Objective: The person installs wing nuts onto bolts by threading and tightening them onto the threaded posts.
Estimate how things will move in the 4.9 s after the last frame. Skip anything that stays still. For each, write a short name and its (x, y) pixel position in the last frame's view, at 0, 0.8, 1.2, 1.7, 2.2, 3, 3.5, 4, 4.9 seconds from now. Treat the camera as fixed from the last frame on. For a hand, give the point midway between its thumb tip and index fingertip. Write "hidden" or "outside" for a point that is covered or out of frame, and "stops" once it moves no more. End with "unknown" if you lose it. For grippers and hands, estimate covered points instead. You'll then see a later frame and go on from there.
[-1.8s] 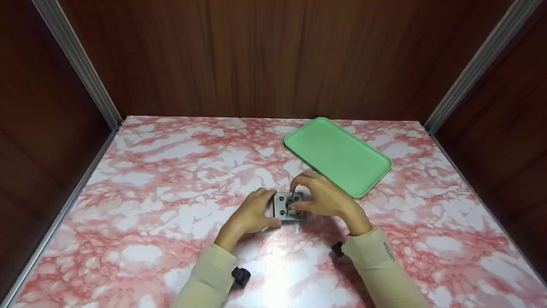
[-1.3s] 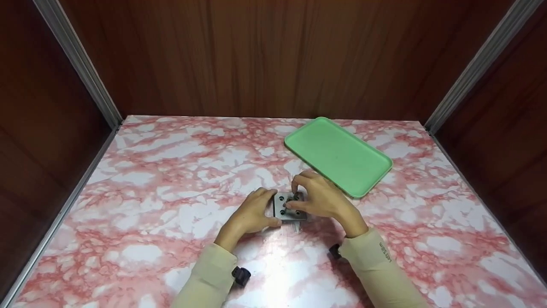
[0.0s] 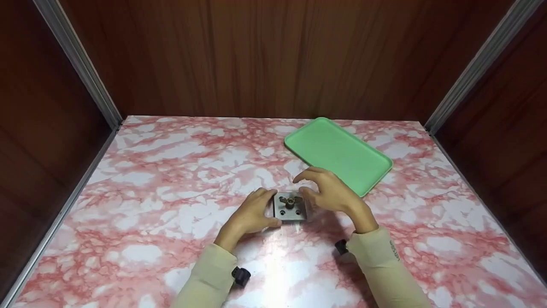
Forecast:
right hand: (301, 184) (297, 191) stops

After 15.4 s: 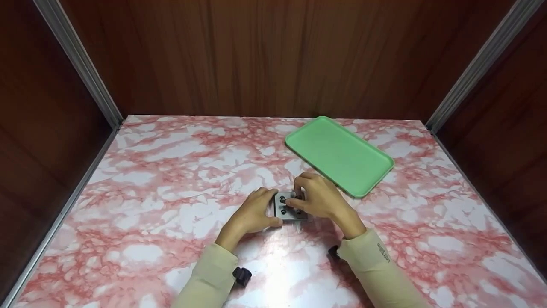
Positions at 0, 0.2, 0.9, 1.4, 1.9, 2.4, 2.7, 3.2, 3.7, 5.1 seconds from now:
right hand: (297, 197) (296, 197) (300, 186) (298, 190) (297, 193) stops

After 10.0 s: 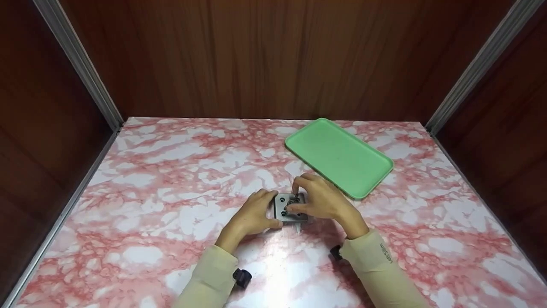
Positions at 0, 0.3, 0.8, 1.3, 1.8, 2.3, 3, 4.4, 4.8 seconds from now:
right hand: (295, 199) (296, 199) (296, 199) (296, 193) (301, 189) (299, 194) (297, 197) stops

